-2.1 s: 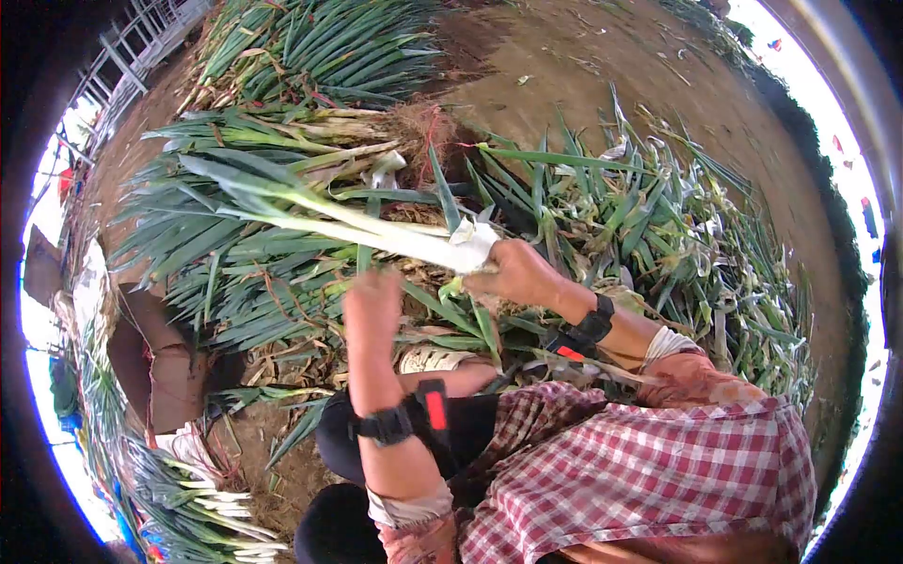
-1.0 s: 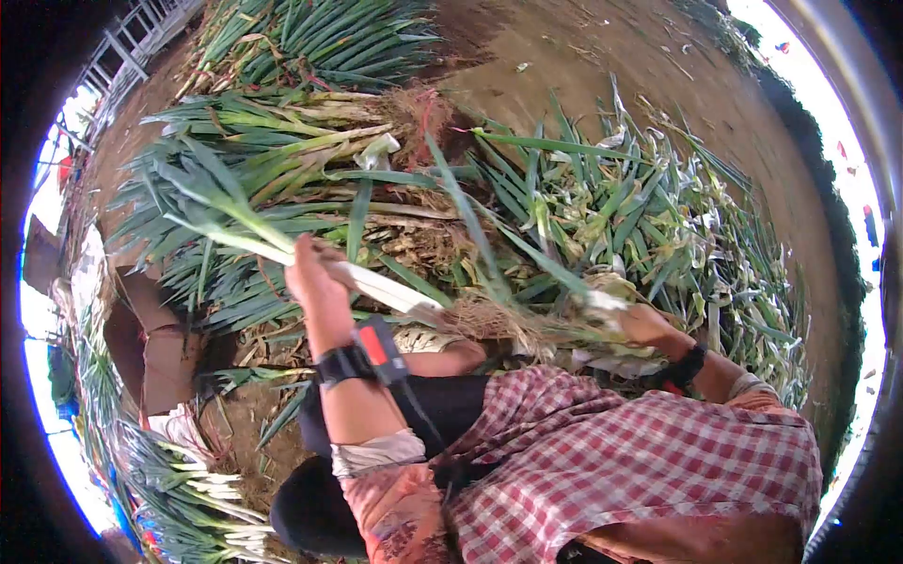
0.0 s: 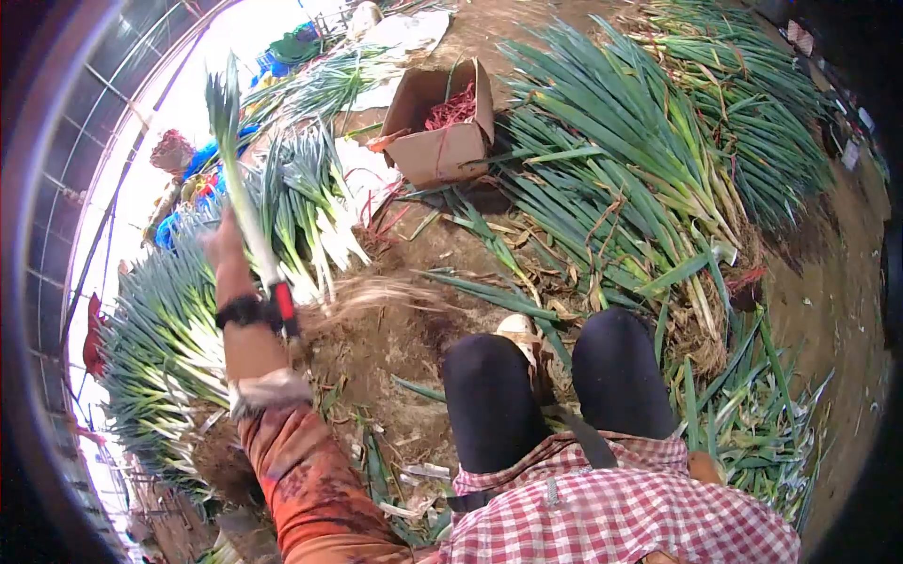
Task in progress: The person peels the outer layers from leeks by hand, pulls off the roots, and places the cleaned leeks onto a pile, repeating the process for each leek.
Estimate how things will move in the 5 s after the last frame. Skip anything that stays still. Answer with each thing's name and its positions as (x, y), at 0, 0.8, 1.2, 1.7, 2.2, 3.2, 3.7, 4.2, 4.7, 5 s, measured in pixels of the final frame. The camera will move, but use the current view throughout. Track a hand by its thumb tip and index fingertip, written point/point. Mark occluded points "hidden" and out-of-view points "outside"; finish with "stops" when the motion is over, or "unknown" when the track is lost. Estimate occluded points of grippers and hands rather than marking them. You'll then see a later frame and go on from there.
pair of white-stalked leeks: (243, 204) (267, 278) (267, 278) (267, 278) (267, 278) (312, 293) (325, 282) (311, 324) (264, 324) (272, 294)
left hand: (222, 206)/(210, 229) (535, 235)/(538, 226) (362, 371)/(367, 384) (319, 347)/(326, 355) (301, 338)/(305, 338) (356, 358)/(361, 369) (355, 411)/(359, 421) (305, 321)/(321, 319) (270, 302)/(273, 307) (276, 307)/(261, 315)
right hand: (689, 454)/(693, 455) (735, 444)/(737, 444) (740, 401)/(742, 401) (694, 336)/(700, 337) (685, 300)/(691, 301) (338, 335)/(350, 341) (345, 314)/(354, 315) (344, 357)/(350, 351) (419, 358)/(429, 350) (442, 342)/(453, 339)

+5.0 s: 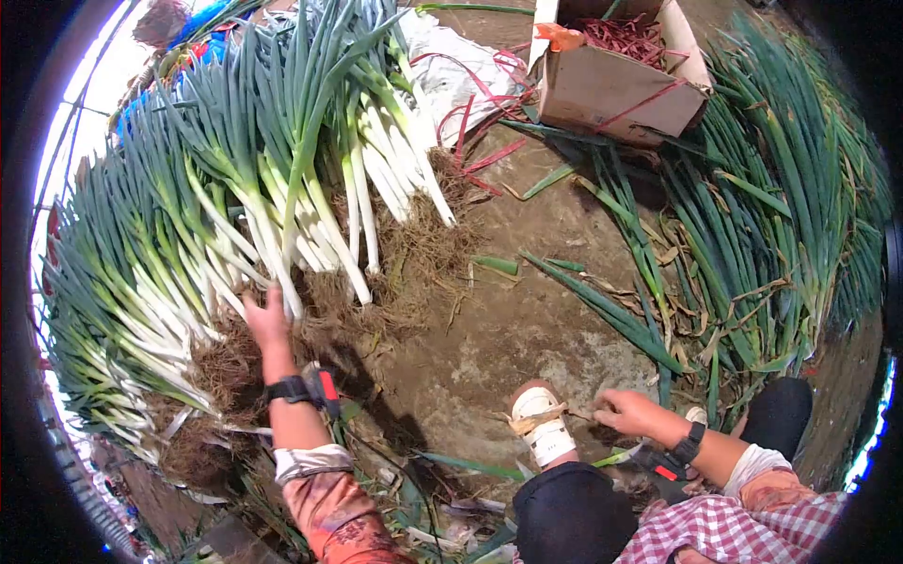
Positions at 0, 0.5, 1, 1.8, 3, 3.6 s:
pair of white-stalked leeks: (260, 226) (263, 225) (301, 217) (282, 187) hidden hidden
slender leek: hidden hidden hidden hidden (798, 370) (796, 335)
left hand: (276, 282)/(245, 288) (313, 299)/(289, 297) (389, 288)/(373, 293) (353, 238)/(345, 242) unknown
right hand: (596, 417)/(601, 405) (606, 429)/(615, 421) (609, 432)/(612, 430) (652, 415)/(652, 411) (780, 411)/(783, 408) (782, 384)/(789, 378)

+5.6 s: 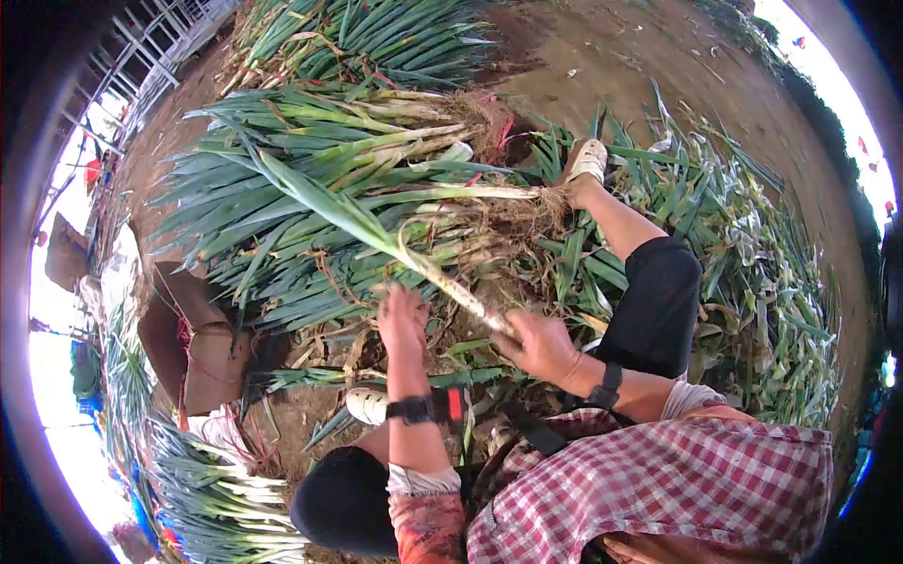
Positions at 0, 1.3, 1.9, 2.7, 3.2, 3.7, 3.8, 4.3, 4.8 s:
slender leek: (395, 250) (392, 252) (383, 262) (388, 246) (354, 256) (259, 317) (221, 351) (333, 404) (328, 404)
long leafy leek: (430, 192) (430, 192) (430, 192) (430, 192) (430, 192) (430, 192) (430, 192) (424, 191) (405, 227)
left hand: (395, 289)/(406, 288) (408, 311)/(417, 307) (390, 278)/(410, 281) (416, 301)/(432, 297) (362, 282)/(378, 275) (233, 303)/(245, 297) (199, 333)/(210, 328) (309, 396)/(300, 400) (394, 301)/(396, 300)
right hand: (498, 335)/(515, 325) (513, 310)/(505, 338) (502, 322)/(493, 351) (496, 318)/(495, 343) (451, 351)/(460, 357) (527, 395)/(530, 389) (539, 382)/(544, 373) (513, 203)/(511, 187) (521, 259)/(518, 247)

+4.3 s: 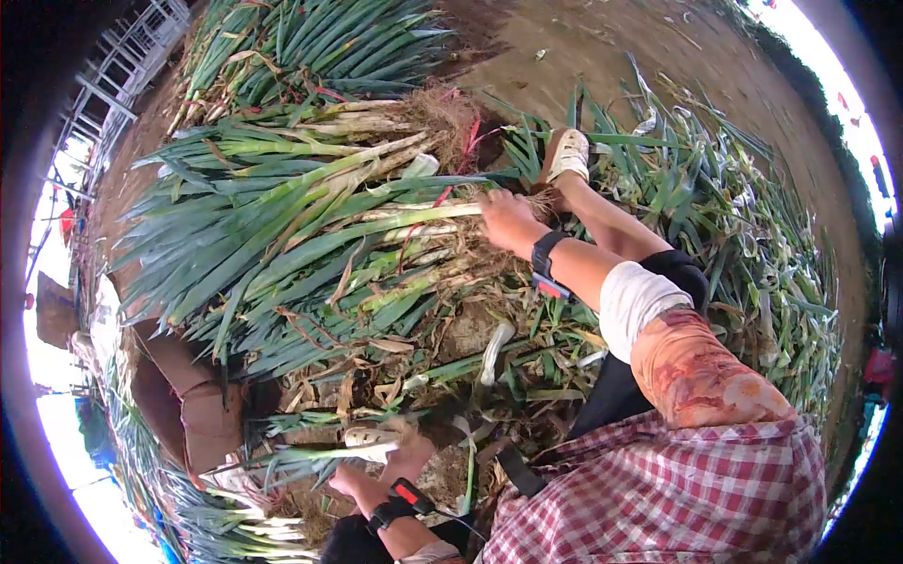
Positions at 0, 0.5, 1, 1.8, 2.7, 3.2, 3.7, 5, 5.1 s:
long leafy leek: (388, 219) (367, 274) (390, 357) (361, 340) (348, 350) (351, 345) (329, 340) (278, 482) (302, 470)
left hand: (306, 449)/(298, 453) (371, 357)/(374, 350) (342, 351)/(353, 325) (368, 341)/(378, 328) (379, 351)/(393, 343) (382, 332)/(400, 326) (370, 354)/(384, 339) (282, 479)/(266, 477) (324, 481)/(302, 477)
right hand: (488, 223)/(484, 203) (503, 298)/(499, 284) (550, 410)/(550, 375) (493, 407)/(487, 375) (477, 389)/(472, 399) (480, 392)/(472, 406) (469, 395)/(480, 395) (504, 378)/(516, 360) (493, 358)/(499, 334)

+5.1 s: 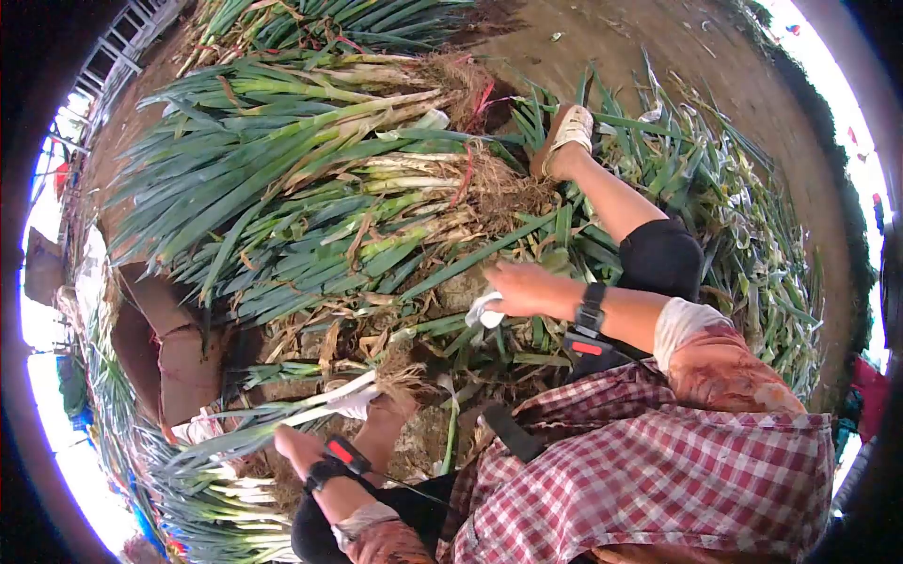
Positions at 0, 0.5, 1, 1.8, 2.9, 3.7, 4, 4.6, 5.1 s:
long leafy leek: (279, 420) (305, 369) (309, 386) stops
thick leek: (399, 237) (382, 239) (370, 287) (235, 238) (398, 161) (395, 185) (381, 192) (384, 168) (369, 196)
left hand: (301, 435)/(278, 430) (337, 364)/(337, 362) (360, 281)/(371, 275) (182, 184)/(201, 179) (514, 373)/(517, 365) (352, 211)/(345, 206) (346, 210)/(341, 202) (393, 265)/(377, 265) (354, 201)/(346, 210)
right hand: (489, 306)/(497, 284) (466, 232)/(459, 216) (483, 312)/(488, 289) (500, 290)/(489, 256) (476, 257)/(467, 229) (493, 278)/(475, 268) (498, 279)/(477, 271) (493, 279)/(481, 250) (485, 309)/(473, 276)

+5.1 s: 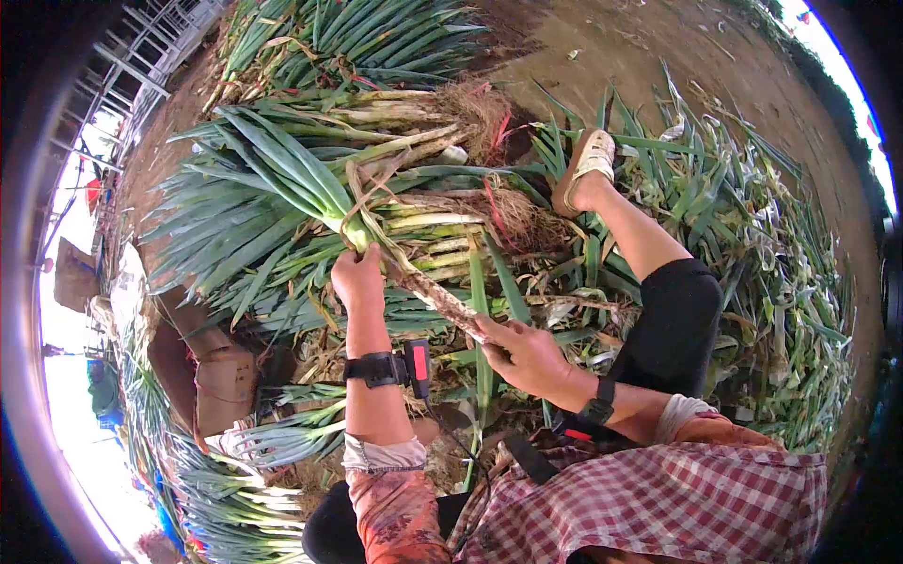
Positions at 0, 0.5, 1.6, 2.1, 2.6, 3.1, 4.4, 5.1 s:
thick leek: (378, 251) (375, 244) (354, 233) (364, 250) (371, 256) (382, 245) (344, 274) (350, 281)
left hand: (372, 246)/(366, 253) (584, 325)/(586, 306) (461, 317)/(470, 324) (400, 291)/(412, 284) (410, 298)/(414, 302) (521, 444)/(517, 437) (371, 286)/(394, 282) (364, 283)/(382, 283)
right hand: (494, 350)/(482, 320) (518, 322)/(499, 306) (491, 326)/(472, 339) (472, 327)/(463, 330) (481, 319)/(469, 333) (491, 291)/(483, 304) (552, 323)/(569, 319) (541, 399)/(543, 399)

